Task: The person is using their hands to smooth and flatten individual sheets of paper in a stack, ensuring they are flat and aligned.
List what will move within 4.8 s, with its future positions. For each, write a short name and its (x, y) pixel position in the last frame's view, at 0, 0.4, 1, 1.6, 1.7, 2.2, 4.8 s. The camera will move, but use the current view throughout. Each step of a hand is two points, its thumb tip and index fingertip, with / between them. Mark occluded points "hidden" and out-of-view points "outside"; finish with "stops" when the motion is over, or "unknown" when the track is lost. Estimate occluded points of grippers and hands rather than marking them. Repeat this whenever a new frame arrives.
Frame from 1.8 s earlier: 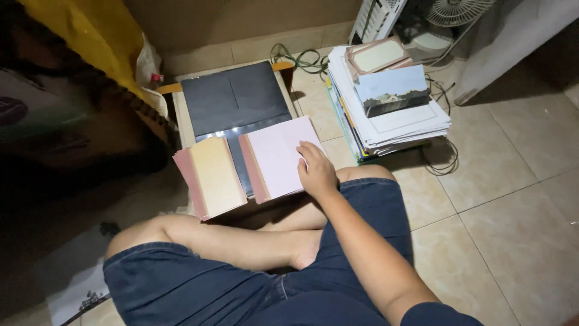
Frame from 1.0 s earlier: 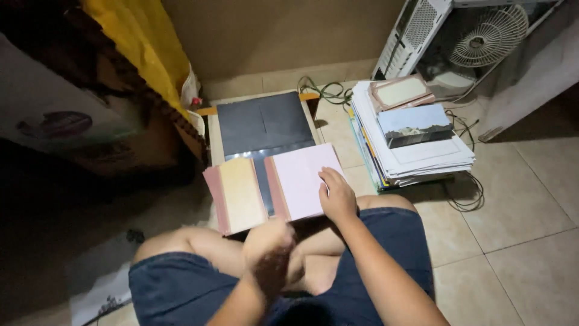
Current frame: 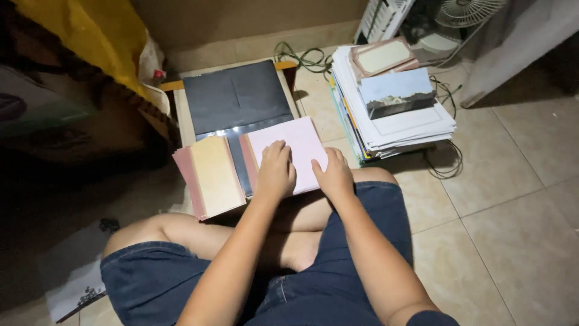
pink and cream paper sheet: (286, 156) (286, 148) (287, 148) (283, 153) (281, 152) (274, 159) (256, 165)
left hand: (289, 162)/(288, 148) (285, 154)/(287, 147) (283, 149)/(286, 151) (276, 149)/(275, 164) (277, 149)/(274, 164) (277, 152)/(251, 132) (270, 164)/(270, 143)
right hand: (312, 160)/(325, 149) (297, 177)/(293, 159) (287, 186)/(286, 166) (298, 169)/(293, 149) stops

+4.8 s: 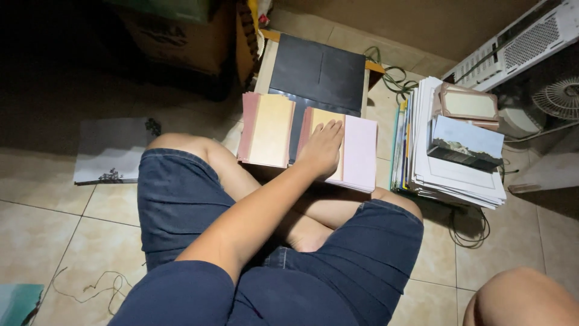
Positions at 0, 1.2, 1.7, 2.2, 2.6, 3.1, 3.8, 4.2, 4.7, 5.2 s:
pink and cream paper sheet: (322, 139) (330, 142) stops
left hand: (334, 145)/(343, 127) (338, 144)/(342, 137) (348, 144)/(348, 139) (351, 133)/(359, 114) (351, 144)/(354, 125) (351, 145)/(353, 123) (350, 144)/(353, 123) (349, 146)/(352, 125) (354, 136)/(356, 117) (351, 151)/(353, 129)

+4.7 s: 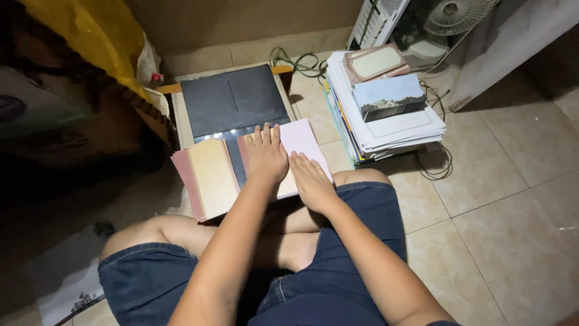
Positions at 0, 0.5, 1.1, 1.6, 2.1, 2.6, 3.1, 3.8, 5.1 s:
left hand: (281, 147)/(275, 128) (285, 162)/(277, 141) (283, 153)/(277, 134) (283, 163)/(277, 142) (282, 165)/(273, 143) (279, 165)/(268, 143) (280, 154)/(275, 136) (278, 151)/(275, 134) (280, 150)/(272, 131)
right hand: (298, 175)/(290, 157) (297, 175)/(288, 157) (297, 172)/(290, 155) (290, 162)/(283, 144) (288, 151)/(276, 136) (284, 148)/(268, 132) (298, 182)/(288, 165) (286, 160)/(281, 145) (289, 161)/(283, 143)

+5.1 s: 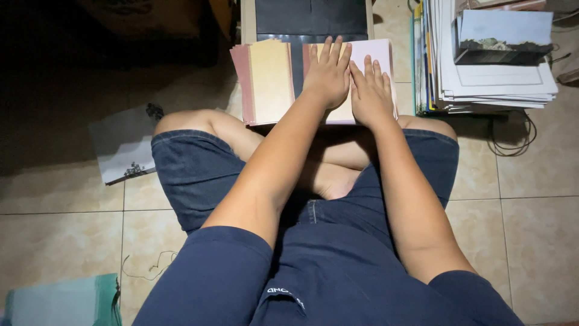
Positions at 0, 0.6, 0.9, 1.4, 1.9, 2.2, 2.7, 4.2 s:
pink and cream paper sheet: (327, 83) (314, 100) (267, 81) stops
pink and cream paper sheet: (371, 60) (371, 60) (371, 60) (371, 60) (359, 77) (369, 71) (369, 64) (337, 73)
left hand: (349, 69)/(346, 44) (316, 136)/(342, 105) (287, 114)/(295, 93) (345, 89)/(342, 66) (359, 94)/(363, 73) (363, 93)/(364, 74) (366, 75)/(360, 71) (350, 81)/(352, 59)
right hand: (355, 85)/(354, 62) (374, 88)/(366, 76) (373, 90)/(367, 77) (382, 87)/(387, 70) (387, 86)/(404, 72) (390, 86)/(400, 63) (385, 92)/(379, 69) (365, 104)/(353, 79)

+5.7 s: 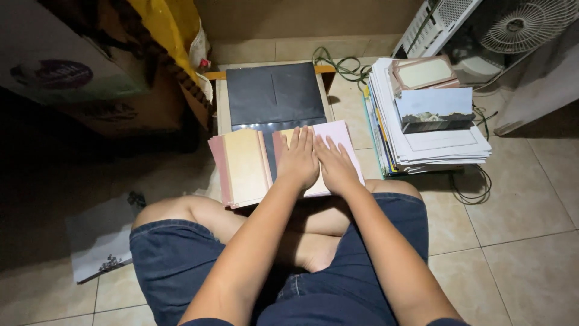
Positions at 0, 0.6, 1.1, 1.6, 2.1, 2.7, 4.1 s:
right hand: (325, 159)/(315, 140) (322, 146)/(314, 128) (332, 175)/(324, 156) (332, 176)/(324, 157) (332, 175)/(324, 156) (323, 155)/(309, 139) (326, 165)/(320, 147)

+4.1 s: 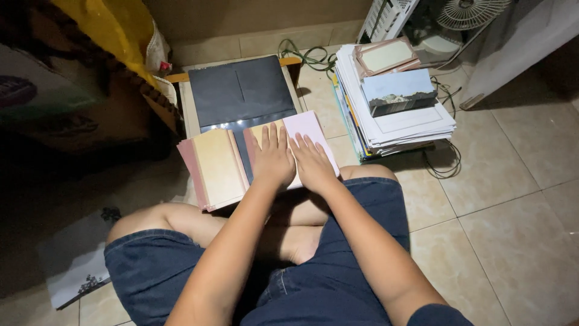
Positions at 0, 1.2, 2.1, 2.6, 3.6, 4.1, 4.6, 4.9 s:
pink and cream paper sheet: (271, 156) (271, 156) (274, 155) (272, 154) (274, 156) (240, 163) (219, 168) (217, 168)
left hand: (289, 151)/(282, 130) (288, 151)/(279, 130) (286, 149)/(277, 129) (284, 150)/(276, 129) (295, 162)/(294, 139) (250, 194)/(262, 166) (255, 193)/(242, 169) (277, 185)/(279, 163)
right hand: (299, 158)/(292, 141) (293, 145)/(287, 127) (298, 147)/(280, 129) (294, 138)/(277, 122) (307, 147)/(299, 137) stops

